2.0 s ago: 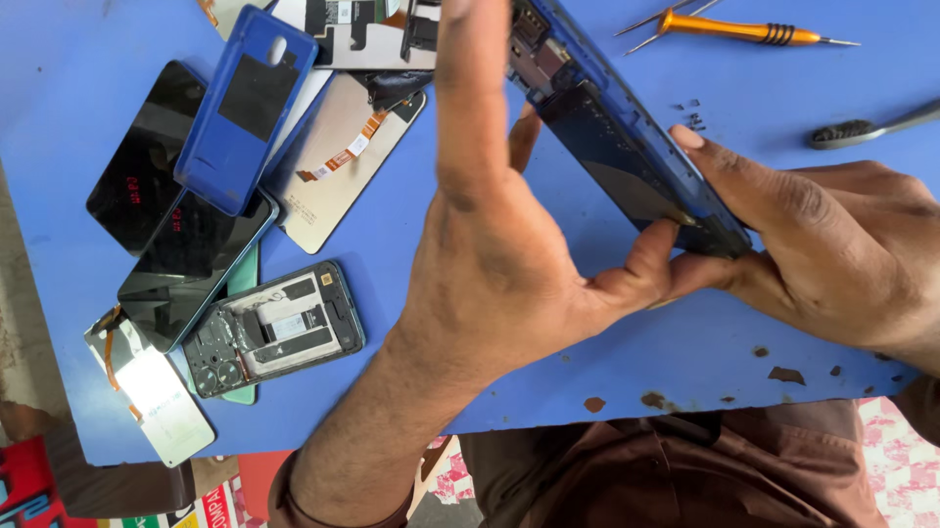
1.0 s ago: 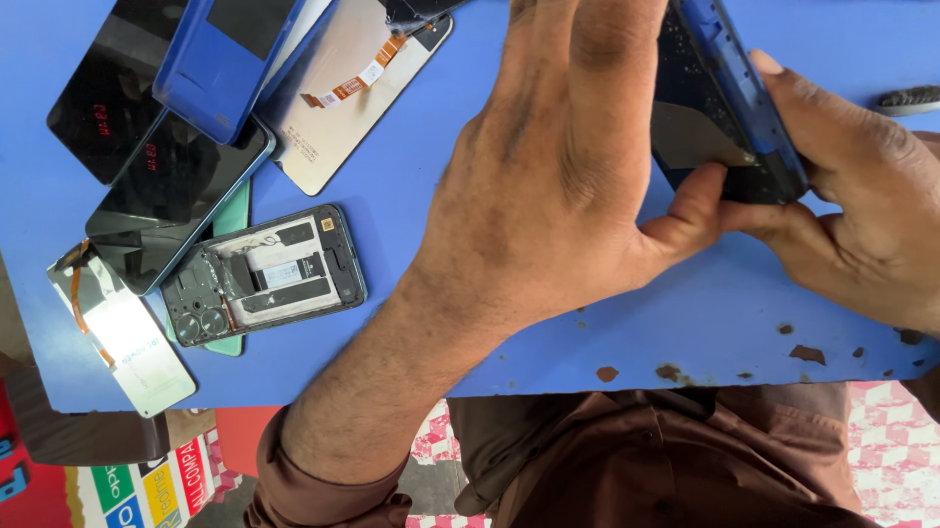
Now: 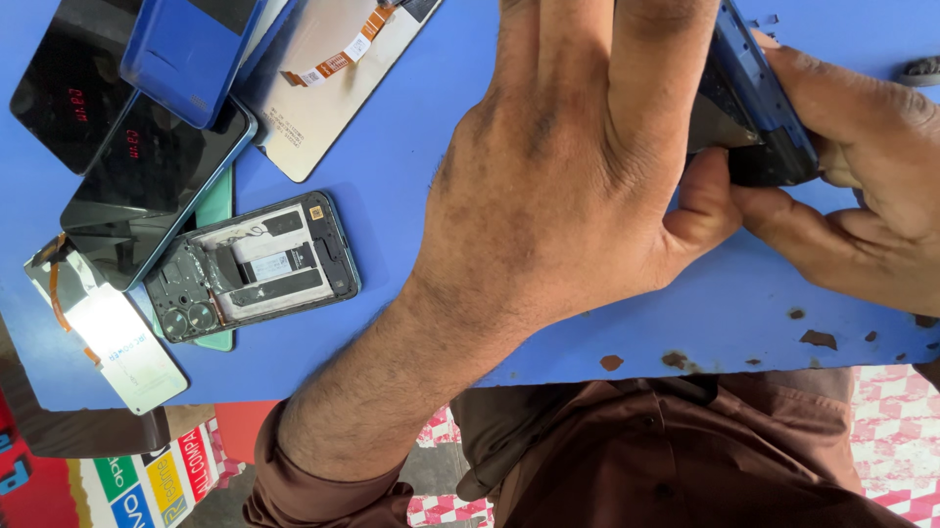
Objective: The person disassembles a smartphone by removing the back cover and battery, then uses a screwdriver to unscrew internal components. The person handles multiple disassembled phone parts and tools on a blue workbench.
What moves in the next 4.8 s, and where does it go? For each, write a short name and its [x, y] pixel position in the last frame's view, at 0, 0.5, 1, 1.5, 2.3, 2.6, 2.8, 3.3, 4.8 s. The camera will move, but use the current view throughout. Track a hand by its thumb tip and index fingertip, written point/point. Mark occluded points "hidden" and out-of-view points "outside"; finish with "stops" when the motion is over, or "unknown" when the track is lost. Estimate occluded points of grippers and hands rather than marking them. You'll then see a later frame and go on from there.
blue smartphone with open back: [724, 56] [730, 58] [722, 55] [704, 73] [723, 37] [737, 61] [777, 99] [769, 122] [721, 183]
black phone battery with QR label: [714, 100] [715, 94] [710, 95] [697, 118] [713, 63] [723, 81] [761, 116] [750, 139] hidden
left hand: [657, 159]/outside [682, 179]/outside [680, 175]/outside [705, 173]/outside [720, 163]/outside [748, 184]/outside [786, 223]/outside [736, 235]/[754, 3] [738, 250]/[789, 11]
right hand: [712, 197]/[705, 56] [735, 208]/[743, 45] [727, 213]/[710, 79] [688, 215]/[666, 78] [777, 155]/[794, 23] [754, 228]/[838, 20] [729, 223]/[869, 24] [723, 238]/[809, 80] [691, 213]/[763, 128]

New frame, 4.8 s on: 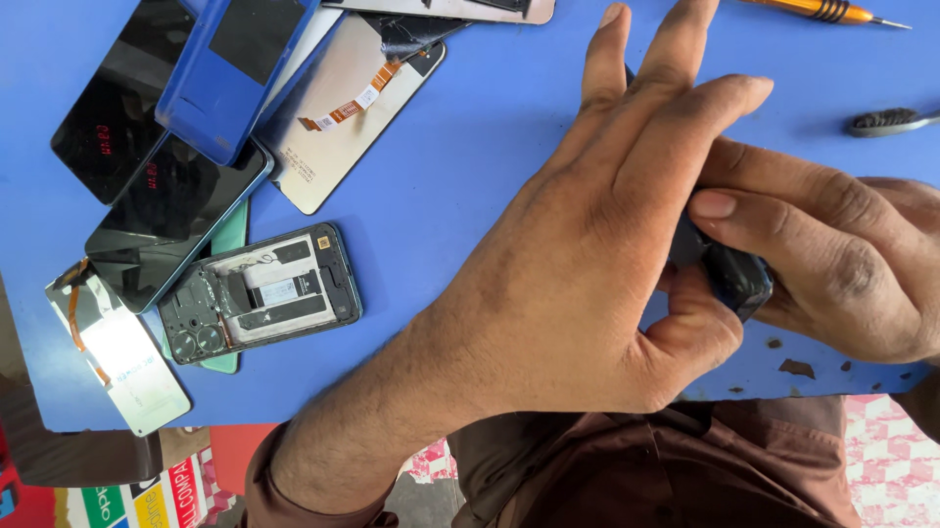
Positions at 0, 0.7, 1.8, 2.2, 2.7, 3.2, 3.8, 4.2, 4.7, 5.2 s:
blue smartphone with open back: [690, 235] [714, 237] [764, 186] [776, 178] [829, 186] outside outside outside outside [798, 137]
black phone battery with QR label: hidden hidden [676, 221] [686, 195] [698, 242] outside [489, 40] [484, 46] [478, 65] [468, 59]
left hand: [708, 296]/[734, 94] [656, 270]/[753, 78] [654, 221]/[820, 118] [664, 207]/[806, 134] [697, 239]/[815, 196] [615, 180]/outside [529, 84]/outside [536, 129]/outside [535, 187]/[501, 46] [543, 179]/[504, 44]
right hand: [670, 258]/[724, 188] [688, 255]/[751, 181] [703, 243]/[811, 145] [716, 265]/[872, 143] [713, 274]/outside [909, 267]/outside outside outside outside [834, 207]/outside

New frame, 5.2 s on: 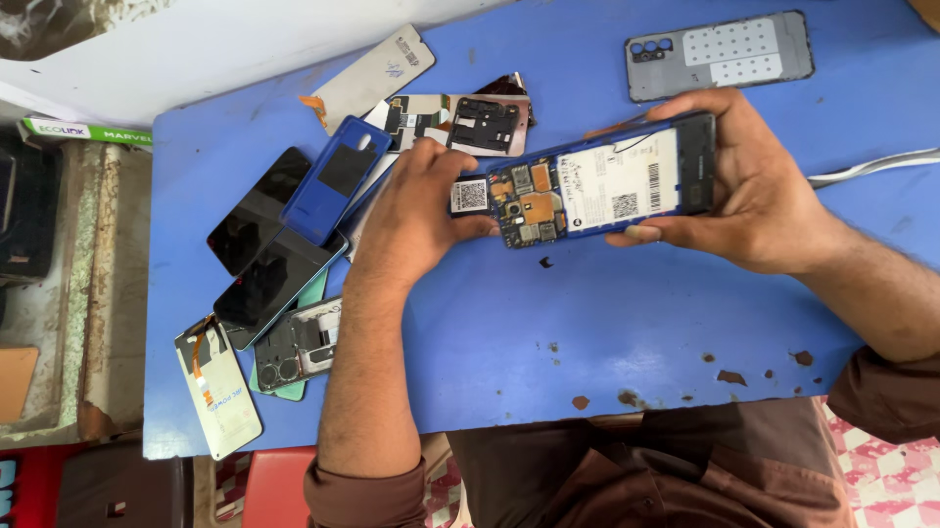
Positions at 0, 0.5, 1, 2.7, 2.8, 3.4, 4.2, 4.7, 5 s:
blue smartphone with open back: [602, 182] [593, 196] [565, 240] [604, 286] [619, 266] [576, 263] [569, 284] stops
black phone battery with QR label: [476, 195] hidden hidden [516, 167] stops
orange precision screwdriver: [649, 141] [649, 141] [649, 141] [821, 44] [813, 73] [781, 199] [735, 228] [721, 240] [728, 243]
left hand: [498, 237]/[469, 166] [512, 178]/[518, 173] [532, 215]/[528, 212] [559, 278]/[552, 245] [575, 276]/[556, 239] [545, 243]/[514, 237] [511, 202]/[484, 209] [553, 216]/[530, 208] [524, 246]/[503, 229]
right hand: [650, 222]/[655, 118] [643, 237]/[641, 132] [747, 68]/[746, 49] [817, 99]/[812, 39] [818, 82]/[833, 54] [771, 211]/[785, 190] [712, 247]/[791, 182] [709, 255]/[767, 197] [707, 245]/[728, 251]

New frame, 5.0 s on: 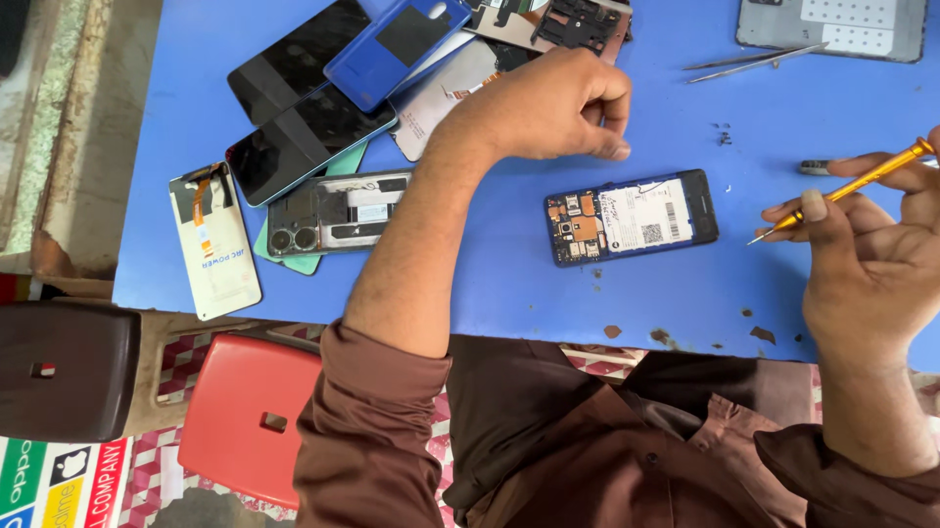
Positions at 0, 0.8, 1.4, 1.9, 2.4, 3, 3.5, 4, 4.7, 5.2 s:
blue smartphone with open back: [630, 217] [630, 217] [638, 235] [631, 244] [634, 239] [639, 239] [643, 252] [637, 252] [641, 242] [637, 230]
orange precision screwdriver: [844, 191] [819, 177] [735, 193] [728, 202] [729, 194] [734, 200] [755, 239] [745, 234] [744, 217] [723, 210]
left hand: [619, 162]/[599, 140] [592, 157]/[599, 151] [583, 162]/[583, 156] [583, 173]/[576, 166] [584, 167]/[577, 159] [585, 163]/[580, 155] [592, 139]/[575, 144] [598, 141]/[581, 150] [593, 142]/[578, 154] [592, 165]/[572, 165]
right hand: [819, 191]/[834, 201] [750, 212]/[758, 131] [707, 257]/[674, 172] [700, 264]/[668, 172] [697, 255]/[666, 166] [695, 265]/[662, 172] [709, 290]/[664, 205] [704, 291]/[660, 198] [697, 277]/[660, 182] [688, 268]/[651, 195]

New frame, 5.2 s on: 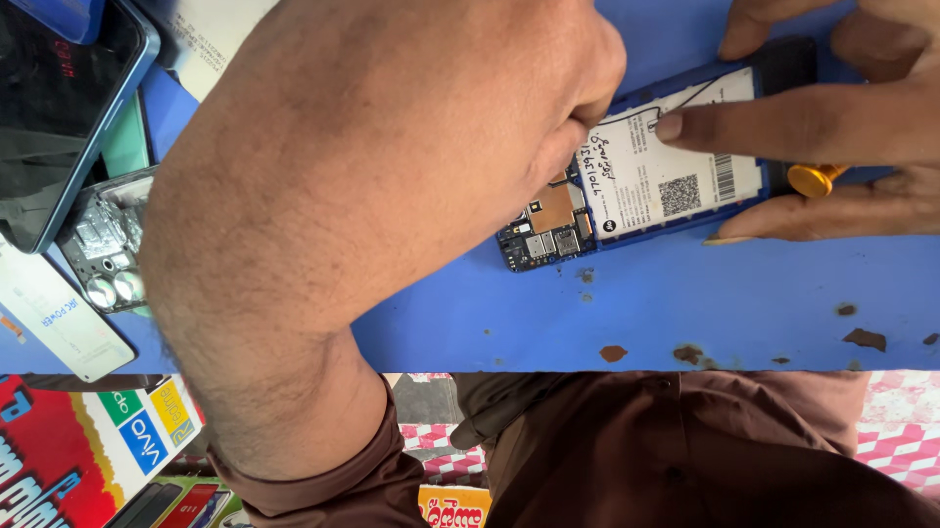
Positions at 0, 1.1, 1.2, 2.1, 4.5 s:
blue smartphone with open back: [652, 158] [645, 155] [644, 152] [642, 155] [630, 109]
orange precision screwdriver: [822, 175] [808, 180] [807, 177] [775, 188] outside
left hand: [552, 119]/[509, 137] [555, 102]/[552, 77] [557, 100]/[550, 80] [563, 65]/[555, 57] unknown
right hand: [732, 246]/[679, 118] [712, 244]/[665, 114] [711, 243]/[664, 112] [705, 250]/[638, 127] outside

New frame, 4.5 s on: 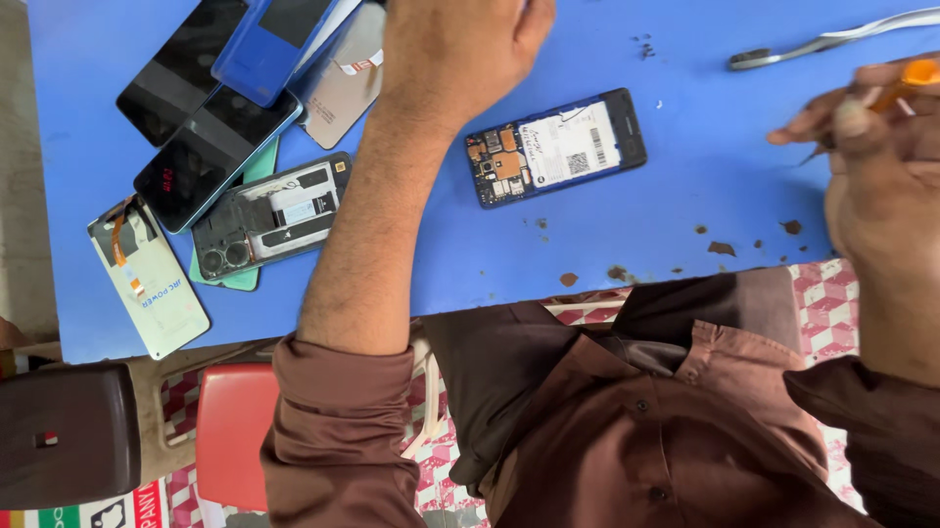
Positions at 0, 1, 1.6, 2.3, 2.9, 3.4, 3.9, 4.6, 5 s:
blue smartphone with open back: [555, 150] [597, 145] [618, 151] stops
orange precision screwdriver: [877, 103] [837, 117] [845, 115] [743, 93] [705, 108] [698, 114] [712, 111] [707, 116] [692, 121]
right hand: [840, 116]/[853, 102] [826, 111]/[902, 57] [784, 146]/[906, 58] [707, 110]/[827, 8] [671, 139]/[749, 39] [666, 154]/[740, 52] [698, 127]/[757, 49] [683, 137]/[749, 54] [690, 129]/[707, 53]

